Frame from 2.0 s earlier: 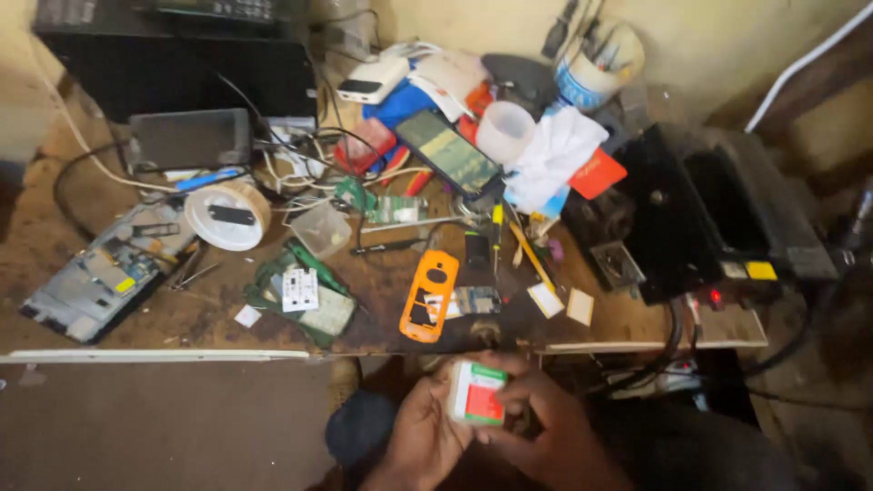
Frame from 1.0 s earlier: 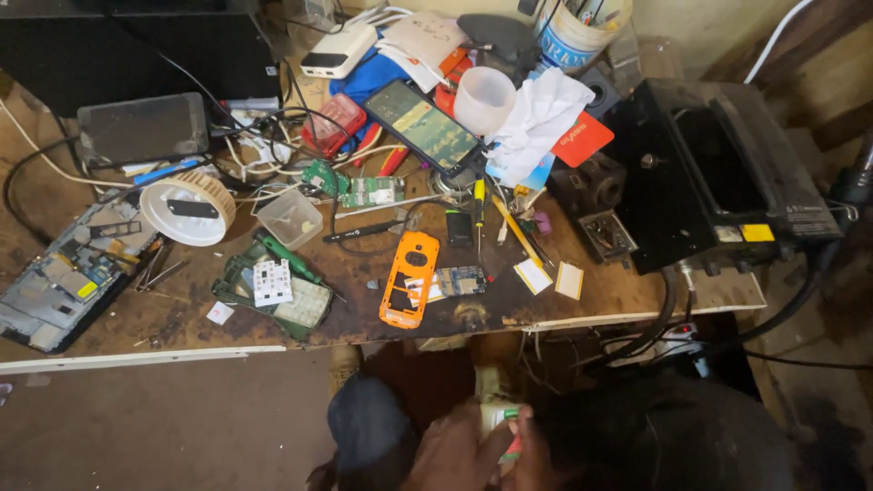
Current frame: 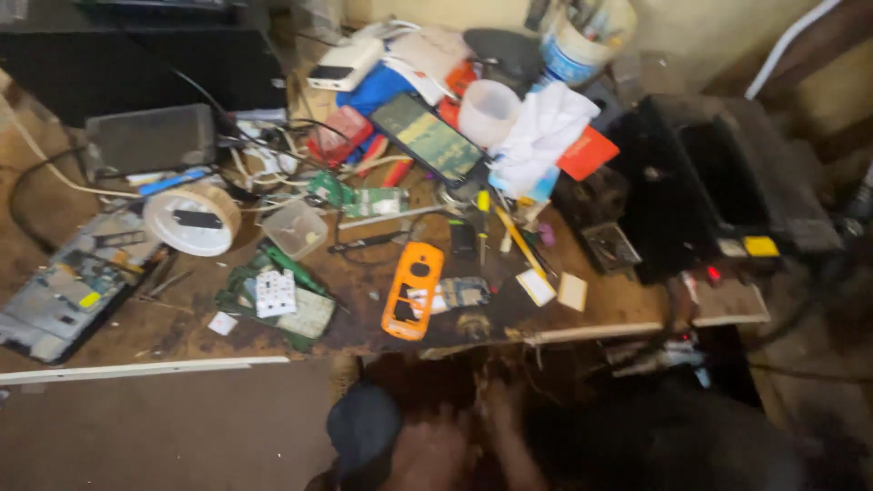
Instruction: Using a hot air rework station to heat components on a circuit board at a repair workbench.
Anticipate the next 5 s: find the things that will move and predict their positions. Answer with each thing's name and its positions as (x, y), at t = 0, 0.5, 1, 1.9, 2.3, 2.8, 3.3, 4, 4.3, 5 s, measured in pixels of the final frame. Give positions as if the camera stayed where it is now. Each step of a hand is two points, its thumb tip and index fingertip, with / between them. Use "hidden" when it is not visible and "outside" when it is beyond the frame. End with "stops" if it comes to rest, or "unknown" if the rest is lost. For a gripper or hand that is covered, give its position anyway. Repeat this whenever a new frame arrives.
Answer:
black hot air gun with hose: (859, 207) (859, 207) (859, 207) outside (832, 192) (549, 247) (516, 243) (511, 246) (500, 251) (498, 251)
left hand: (477, 454)/(463, 424) (447, 450)/(439, 413) (440, 452)/(437, 414) (417, 430)/(414, 417) (476, 474)/(471, 433) (471, 477)/(464, 452) (474, 489)/(467, 465) outside/(456, 467) stops
right hand: (496, 366)/(497, 360) (767, 314)/(767, 299) (759, 287)/(752, 276) outside/(847, 273) outside (588, 198)/(589, 205) (539, 222)/(551, 204) (520, 244)/(530, 224) (514, 246)/(525, 227) (509, 244)/(524, 221)

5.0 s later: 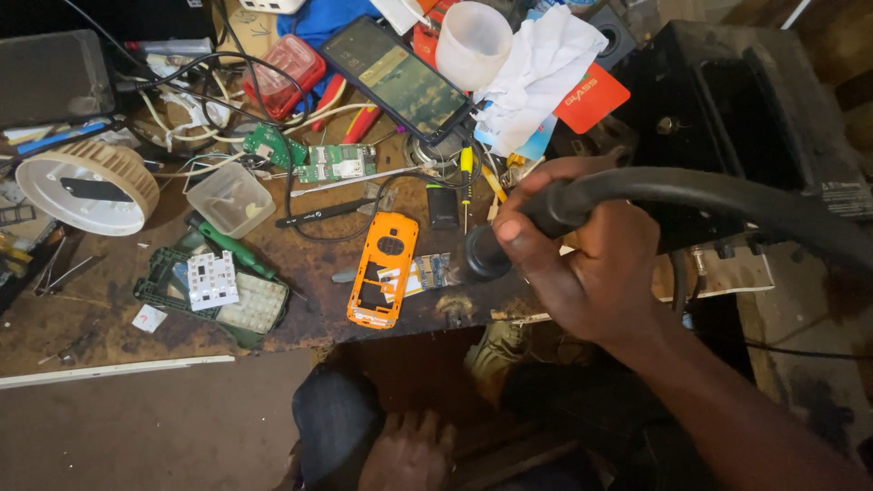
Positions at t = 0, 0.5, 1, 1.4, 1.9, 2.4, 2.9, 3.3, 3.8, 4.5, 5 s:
right hand: (507, 220)/(526, 188) (507, 218)/(525, 187) (508, 219)/(521, 199) (511, 218)/(531, 185) (511, 217)/(531, 184) (516, 215)/(536, 180) (519, 214)/(540, 180) stops

